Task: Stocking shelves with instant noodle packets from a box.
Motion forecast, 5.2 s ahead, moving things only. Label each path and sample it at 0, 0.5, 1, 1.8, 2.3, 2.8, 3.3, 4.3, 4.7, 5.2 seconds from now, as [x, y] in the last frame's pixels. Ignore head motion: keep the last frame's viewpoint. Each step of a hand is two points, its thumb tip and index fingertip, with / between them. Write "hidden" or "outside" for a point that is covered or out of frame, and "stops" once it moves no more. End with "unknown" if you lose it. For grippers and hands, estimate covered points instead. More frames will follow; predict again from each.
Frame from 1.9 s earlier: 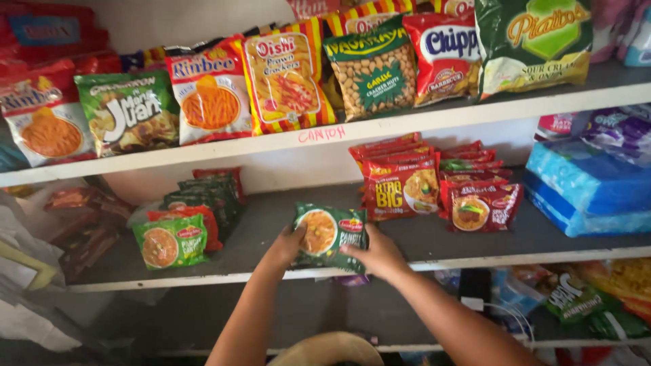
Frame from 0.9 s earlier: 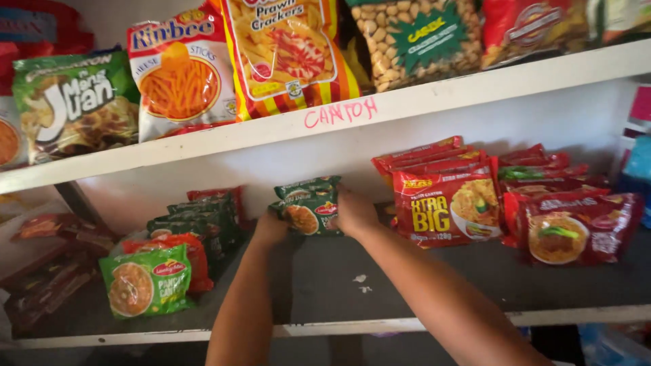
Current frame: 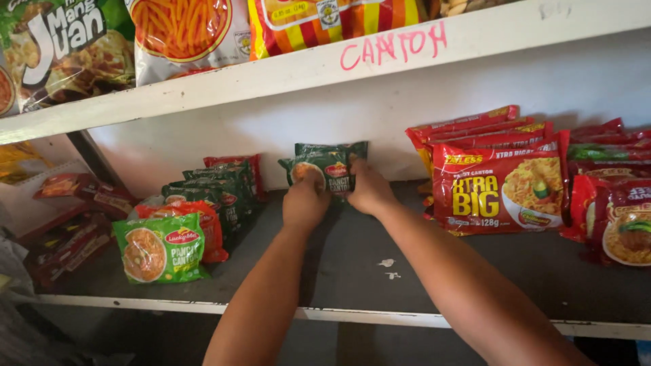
bunch of dark green noodle packets: [325, 170] [317, 178] [307, 181] [343, 171] stops
dark green pancit canton packet: hidden hidden hidden outside outside outside outside outside outside [334, 211]
left hand: [327, 189]/[319, 182] [319, 196]/[301, 172] [305, 196]/[290, 179] [347, 317]/[345, 317] outside outside outside outside [340, 349]/[337, 342] [279, 198]/[280, 199]
right hand: [345, 194]/[354, 168] [353, 203]/[341, 170] [344, 198]/[329, 174] [413, 341]/[408, 323] outside outside outside outside outside [375, 210]/[388, 209]

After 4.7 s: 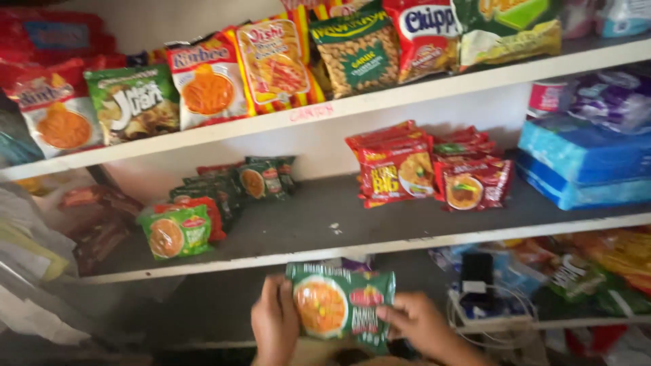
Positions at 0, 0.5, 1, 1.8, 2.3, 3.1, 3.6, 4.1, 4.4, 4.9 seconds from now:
dark green pancit canton packet: [341, 304] [279, 208] [264, 192] [268, 182] hidden hidden hidden [256, 185] stops
dark green pancit canton packet: hidden hidden hidden hidden hidden outside outside outside [350, 353] [276, 223]
left hand: [285, 284]/[284, 283] [242, 206]/[243, 208] [240, 191]/[234, 193] [270, 203]/[266, 197] [343, 315]/[340, 310] outside outside outside [316, 351]/[322, 352] [242, 224]/[236, 225]
right hand: [380, 311]/[375, 315] [305, 202]/[315, 202] [283, 202]/[291, 195] [289, 198]/[287, 174] [387, 301]/[381, 292] outside outside [441, 363]/outside [386, 355]/[379, 342] [304, 226]/[310, 210]

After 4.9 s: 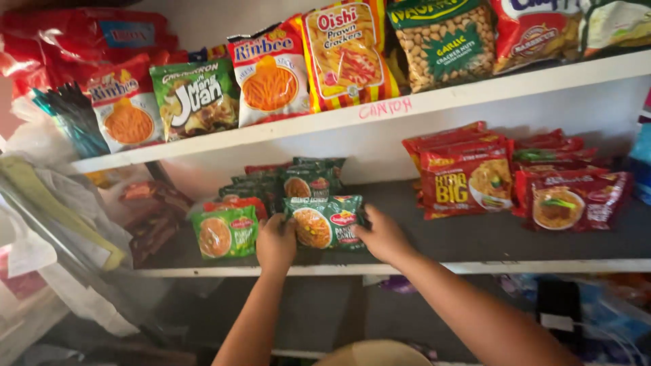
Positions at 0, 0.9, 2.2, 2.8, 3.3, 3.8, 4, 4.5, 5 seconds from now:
dark green pancit canton packet: [325, 223] [311, 190] hidden hidden hidden hidden [322, 191] stops
dark green pancit canton packet: outside outside outside outside outside outside outside [373, 313] [328, 232]
left hand: [291, 219]/[285, 220] [302, 199]/[289, 187] [359, 342]/[360, 341] outside outside outside outside [323, 312]/[322, 312] [296, 224]/[297, 224]
right hand: [352, 227]/[359, 212] [337, 206]/[333, 191] [391, 340]/[388, 333] outside outside outside outside [416, 293]/[419, 297] [359, 223]/[361, 223]

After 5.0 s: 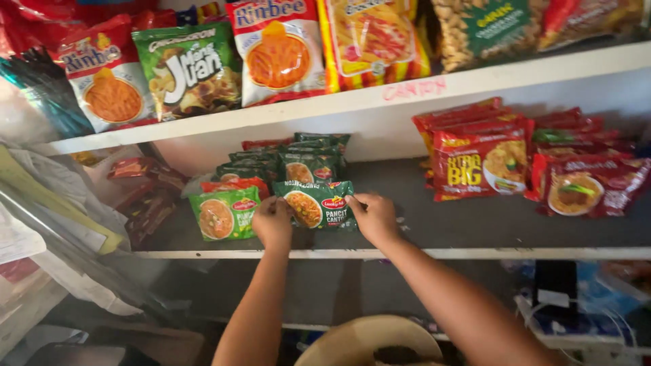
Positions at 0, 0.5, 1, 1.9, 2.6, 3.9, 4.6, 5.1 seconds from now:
dark green pancit canton packet: [315, 205] [311, 186] [305, 181] hidden hidden [303, 179] stops
dark green pancit canton packet: outside outside outside outside outside outside [313, 241] [306, 199]
left hand: [281, 198]/[283, 198] [289, 189]/[277, 177] [314, 199]/[301, 185] outside outside outside [270, 226]/[264, 220] [279, 198]/[264, 181]
right hand: [346, 197]/[349, 196] [337, 183]/[336, 182] [335, 185]/[337, 171] outside outside outside [358, 236]/[363, 239] [334, 199]/[337, 205]

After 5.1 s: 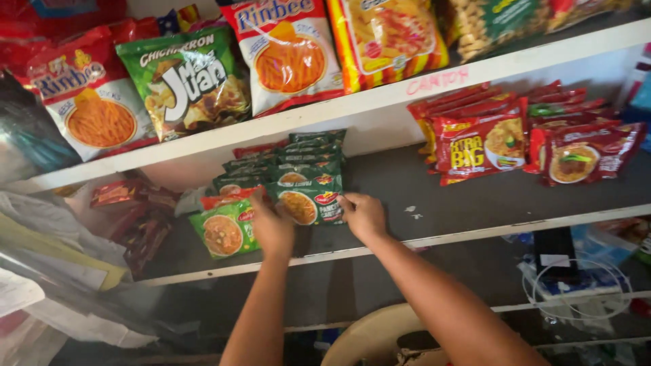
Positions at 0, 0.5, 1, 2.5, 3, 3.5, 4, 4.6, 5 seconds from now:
dark green pancit canton packet: [309, 202] [311, 195] [311, 194] hidden hidden [336, 213] stops
red noodle packet: outside outside outside outside outside outside outside [522, 328] [560, 186]
left hand: [279, 204]/[261, 189] [311, 216]/[304, 198] [312, 213]/[303, 207] outside outside outside [389, 347]/[438, 344] [510, 321]/[499, 304] [547, 200]/[527, 180]
right hand: [336, 198]/[339, 203] [337, 211]/[348, 174] [339, 211]/[336, 181] outside outside outside/[475, 360] [485, 337]/[478, 333] [527, 271]/[521, 263] [564, 216]/[566, 191]

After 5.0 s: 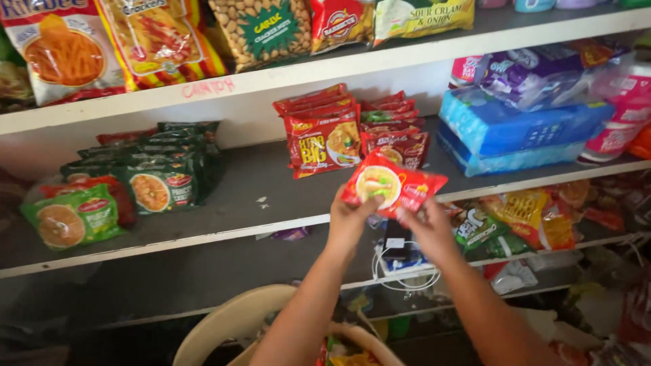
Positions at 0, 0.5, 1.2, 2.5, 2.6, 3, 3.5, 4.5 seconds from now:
red noodle packet: [393, 187] [388, 172] [368, 187] stops
yellow noodle packet: [352, 359] [352, 359] [352, 359] outside outside [217, 353] [190, 241] [181, 216]
left hand: [378, 197]/[368, 181] [368, 184]/[355, 182] [303, 278]/[300, 270] outside outside [186, 355]/[195, 357] [161, 240]/[169, 245] [184, 231]/[173, 225]
right hand: [400, 212]/[405, 193] [403, 184]/[415, 164] [388, 260]/[408, 237] outside outside [264, 339]/[263, 335] [233, 228]/[236, 223] [218, 208]/[223, 204]

